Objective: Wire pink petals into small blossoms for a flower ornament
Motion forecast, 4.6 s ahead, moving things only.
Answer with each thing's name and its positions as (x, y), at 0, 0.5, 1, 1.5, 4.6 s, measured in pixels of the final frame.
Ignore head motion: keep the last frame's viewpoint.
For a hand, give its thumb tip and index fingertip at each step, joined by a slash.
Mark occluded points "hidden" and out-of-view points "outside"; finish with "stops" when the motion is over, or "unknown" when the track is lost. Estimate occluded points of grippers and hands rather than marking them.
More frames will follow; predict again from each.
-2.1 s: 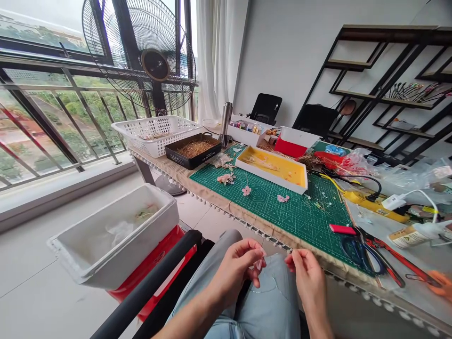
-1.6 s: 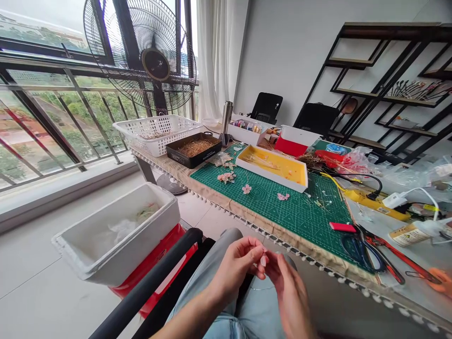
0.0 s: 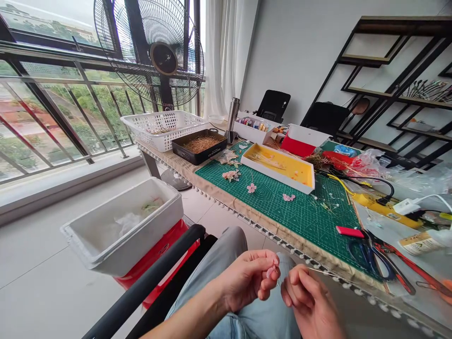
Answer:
pink petal cluster: (271, 271) (273, 273) (275, 274) (276, 275) (280, 275)
thin metal wire: (311, 270) (308, 273) (307, 277) (308, 278) (287, 287)
left hand: (277, 259)/(275, 265) (278, 266)/(275, 270) (279, 267)/(275, 273) (279, 268)/(276, 273) (290, 268)/(279, 270)
right hand: (299, 267)/(292, 287) (299, 269)/(295, 292) (300, 274)/(296, 298) (297, 272)/(293, 296) (283, 304)/(280, 297)

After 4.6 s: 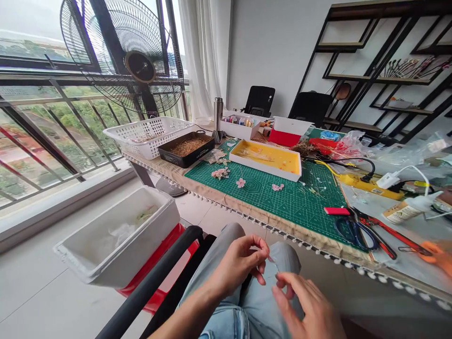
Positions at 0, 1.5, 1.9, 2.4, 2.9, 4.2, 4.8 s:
pink petal cluster: (268, 259) (275, 268) (271, 261) (265, 256) (268, 267) (270, 272) (265, 252)
thin metal wire: (276, 268) (293, 268) (266, 274) (285, 262) (278, 270) (278, 264) (276, 271)
left hand: (275, 250)/(268, 255) (280, 257)/(274, 258) (274, 251)/(268, 253) (268, 246)/(268, 250) (272, 259)/(274, 260) (274, 263)/(277, 264) (266, 245)/(266, 248)
right hand: (273, 285)/(272, 280) (279, 258)/(271, 257) (283, 260)/(278, 245) (296, 271)/(303, 305) (281, 274)/(289, 309) (280, 264)/(281, 279) (286, 271)/(284, 272)

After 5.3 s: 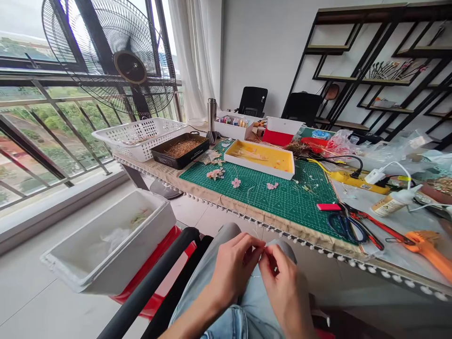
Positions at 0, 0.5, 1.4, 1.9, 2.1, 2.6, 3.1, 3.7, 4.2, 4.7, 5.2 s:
pink petal cluster: hidden hidden (258, 248) (254, 247) (260, 247) (266, 251) (267, 250) (266, 255) (271, 263) (273, 273) (268, 261)
left hand: (261, 248)/(264, 250) (247, 235)/(251, 237) (257, 239)/(257, 244) (255, 238)/(255, 240) (261, 244)/(258, 245) (265, 246)/(261, 248) (266, 248)/(263, 250) (264, 251)/(266, 255) (270, 262)/(271, 262) (276, 265)/(274, 265) (270, 253)/(266, 254)
right hand: (263, 254)/(259, 261) (268, 273)/(264, 259) (303, 268)/(298, 278) (281, 272)/(269, 277) (304, 240)/(298, 236) (266, 263)/(264, 286) (268, 259)/(264, 282) (273, 249)/(273, 245) (273, 247)/(273, 253) (292, 237)/(294, 242) (282, 268)/(270, 263)

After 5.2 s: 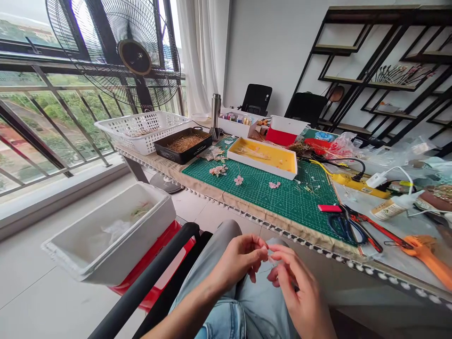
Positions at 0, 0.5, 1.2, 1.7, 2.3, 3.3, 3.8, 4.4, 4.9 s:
pink petal cluster: (270, 258) (274, 261) (277, 262) (278, 265) (275, 263) (272, 260) (273, 262) (275, 263) (277, 274)
left hand: (273, 250)/(268, 251) (281, 263)/(276, 256) (283, 263)/(280, 264) (279, 253)/(277, 259) (276, 252)/(273, 258) (274, 241)/(270, 250) (277, 248)/(276, 254) (279, 254)/(278, 260) (284, 263)/(277, 267)
right hand: (283, 265)/(272, 260) (278, 267)/(271, 266) (279, 267)/(277, 278) (281, 262)/(280, 282) (279, 270)/(273, 271) (277, 261)/(272, 267) (279, 260)/(280, 282) (291, 268)/(284, 284) (285, 272)/(283, 291)

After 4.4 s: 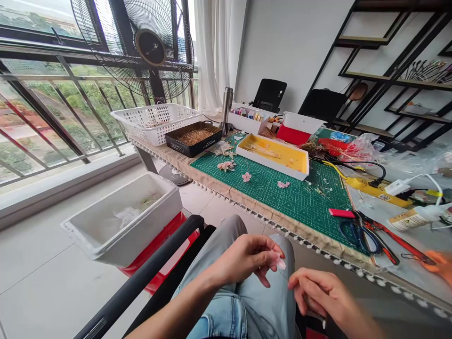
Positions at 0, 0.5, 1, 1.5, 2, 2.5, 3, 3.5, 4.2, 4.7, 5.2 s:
pink petal cluster: (280, 263) (281, 274) (279, 263) (279, 264) (275, 256) (278, 263) (279, 265) (281, 268) (279, 262) (277, 251) (262, 246)
thin metal wire: hidden hidden hidden hidden hidden (297, 259) (297, 262) (298, 265) (285, 248) hidden hidden
left hand: (285, 254)/(282, 260) (290, 264)/(282, 267) (289, 261)/(277, 259) (288, 260)/(282, 247) (281, 246)/(276, 237) (283, 251)/(281, 254) (284, 251)/(283, 254) (286, 255)/(286, 259) (278, 249)/(275, 253) (270, 246)/(273, 249) (268, 232)/(264, 235)
right hand: (296, 270)/(287, 285) (289, 273)/(285, 291) (301, 259)/(295, 243) (279, 269)/(279, 286) (329, 275)/(322, 276) (299, 271)/(298, 279) (295, 265)/(290, 269) (292, 267)/(288, 273) (296, 259)/(294, 237) (269, 263)/(270, 281) unknown

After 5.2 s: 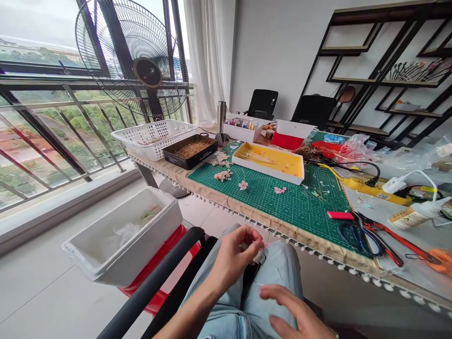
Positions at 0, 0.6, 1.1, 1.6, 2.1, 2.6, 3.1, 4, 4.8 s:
pink petal cluster: (259, 255) (252, 232) (243, 247) (250, 233) (250, 233) (250, 243) (251, 247) stops
thin metal wire: hidden hidden hidden hidden (257, 237) (254, 227) (254, 231) (252, 233) (251, 236)
left hand: (264, 240)/(261, 244) (250, 230)/(255, 224) (248, 254)/(245, 257) (252, 231)/(251, 239) (249, 232)/(253, 232) (250, 242)/(250, 228) (251, 248)/(252, 233) (249, 249)/(251, 233) (247, 247)/(249, 232)

